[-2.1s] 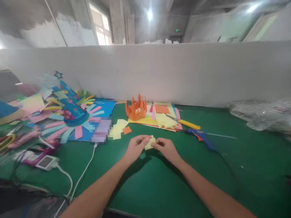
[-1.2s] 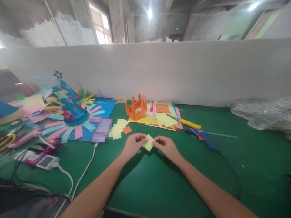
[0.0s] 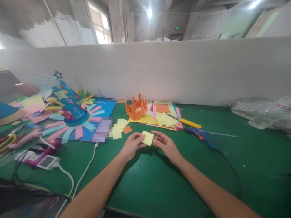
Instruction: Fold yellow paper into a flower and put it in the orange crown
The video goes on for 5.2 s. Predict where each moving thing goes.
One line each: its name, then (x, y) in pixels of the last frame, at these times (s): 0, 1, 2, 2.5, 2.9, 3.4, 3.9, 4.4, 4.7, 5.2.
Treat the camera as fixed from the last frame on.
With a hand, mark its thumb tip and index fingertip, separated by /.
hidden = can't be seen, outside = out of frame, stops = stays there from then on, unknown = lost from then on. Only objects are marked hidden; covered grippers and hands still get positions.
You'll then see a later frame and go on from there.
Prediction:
folded pale yellow paper: (147, 138) (152, 142) (153, 144) (152, 147) (152, 146) (151, 147) (153, 143) (154, 146) (154, 145) (153, 143)
left hand: (146, 134)/(144, 137) (151, 139)/(147, 141) (149, 137)/(150, 139) (150, 140)/(149, 140) (148, 136)/(149, 141) (150, 138)/(147, 142) (150, 139)/(149, 141) (152, 140)/(150, 138) (153, 144)/(147, 137) (150, 139)/(143, 139)
right hand: (153, 140)/(151, 132) (155, 137)/(153, 138) (152, 141)/(153, 142) (151, 145)/(153, 146) (150, 145)/(154, 146) (149, 147)/(153, 146) (151, 141)/(155, 144) (154, 138)/(156, 142) (154, 137)/(158, 142) (156, 136)/(161, 143)

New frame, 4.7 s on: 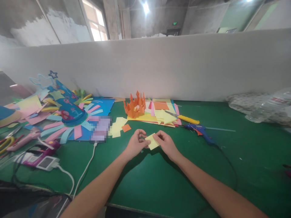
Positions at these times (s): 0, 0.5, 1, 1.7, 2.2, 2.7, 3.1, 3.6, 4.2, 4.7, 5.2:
folded pale yellow paper: (152, 142) (151, 140) (152, 140) (151, 139) (138, 138) (144, 143) (146, 144) (147, 145) (150, 142) (151, 138) (149, 133)
left hand: (152, 141)/(145, 135) (148, 137)/(142, 137) (149, 138)/(151, 135) (147, 137)/(147, 134) (138, 129)/(137, 134) (145, 134)/(144, 135) (147, 136)/(146, 137) (147, 135)/(146, 137) (148, 136)/(147, 134) (146, 135)/(142, 135) (147, 135)/(146, 130)
right hand: (153, 134)/(157, 139) (155, 133)/(159, 140) (155, 132)/(159, 140) (153, 136)/(158, 145) (151, 141)/(160, 148) (150, 146)/(145, 139) (153, 145)/(147, 140) (155, 147)/(149, 141) (151, 137)/(151, 139) (155, 135)/(158, 134) (153, 142)/(149, 139)

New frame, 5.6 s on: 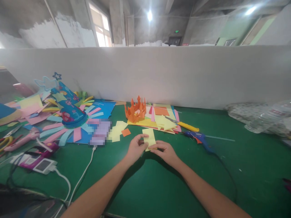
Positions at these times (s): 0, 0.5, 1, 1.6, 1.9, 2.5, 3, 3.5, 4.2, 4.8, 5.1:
left hand: (150, 144)/(148, 137) (149, 141)/(148, 137) (149, 145)/(149, 139) (149, 145)/(147, 141) (149, 145)/(147, 141) (150, 146)/(146, 141) (150, 145)/(147, 143) (150, 146)/(150, 142) (148, 144)/(148, 140) (147, 143)/(141, 137) (146, 145)/(147, 143)
right hand: (150, 150)/(148, 149) (152, 147)/(152, 148) (152, 144)/(156, 143) (151, 143)/(154, 146) (151, 143)/(154, 146) (152, 143)/(154, 147) (152, 143)/(154, 146) (150, 145)/(153, 149) (150, 148)/(148, 146) (152, 143)/(151, 145) (152, 144)/(151, 145)

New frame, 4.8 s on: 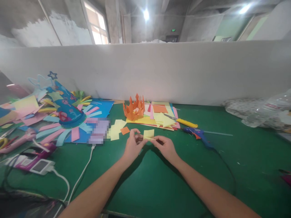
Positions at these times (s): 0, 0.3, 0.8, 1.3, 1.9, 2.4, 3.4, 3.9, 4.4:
folded pale yellow paper: (149, 136) (149, 136) (145, 141) stops
left hand: (147, 140)/(140, 134) (145, 142)/(146, 139) (140, 148)/(145, 147) (138, 147)/(146, 152) (135, 149)/(147, 153) (134, 147)/(148, 151) (131, 146)/(146, 151) (144, 150)/(146, 152) (146, 148)/(145, 153)
right hand: (152, 140)/(151, 142) (151, 141)/(151, 142) (149, 146)/(147, 147) (155, 147)/(148, 149) (155, 149)/(148, 150) (154, 154)/(145, 152) (154, 155)/(151, 156) (158, 150)/(147, 152) (159, 149)/(152, 151)

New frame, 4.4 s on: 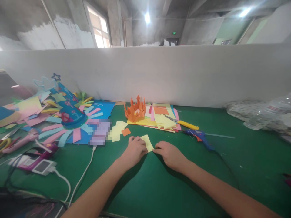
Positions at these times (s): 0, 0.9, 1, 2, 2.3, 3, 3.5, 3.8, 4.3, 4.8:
right hand: (160, 151)/(153, 153) (149, 138)/(142, 131) (149, 137)/(142, 133) (145, 142)/(145, 141) (144, 138)/(146, 141) (150, 146)/(147, 146) (151, 147)/(147, 147) (151, 147)/(147, 146) (153, 148)/(147, 145) (156, 146)/(151, 145)

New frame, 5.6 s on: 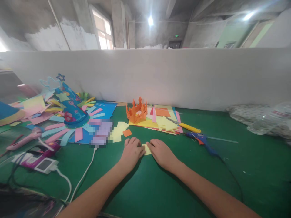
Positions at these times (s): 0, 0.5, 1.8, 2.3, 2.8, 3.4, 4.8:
folded pale yellow paper: (147, 149) (149, 149) (94, 156) hidden hidden (148, 148) (144, 146)
left hand: (145, 150)/(144, 151) (145, 152)/(146, 149) (94, 157)/(91, 148) unknown
right hand: (149, 148)/(147, 146) (150, 143)/(147, 139) (118, 158)/(114, 145) unknown

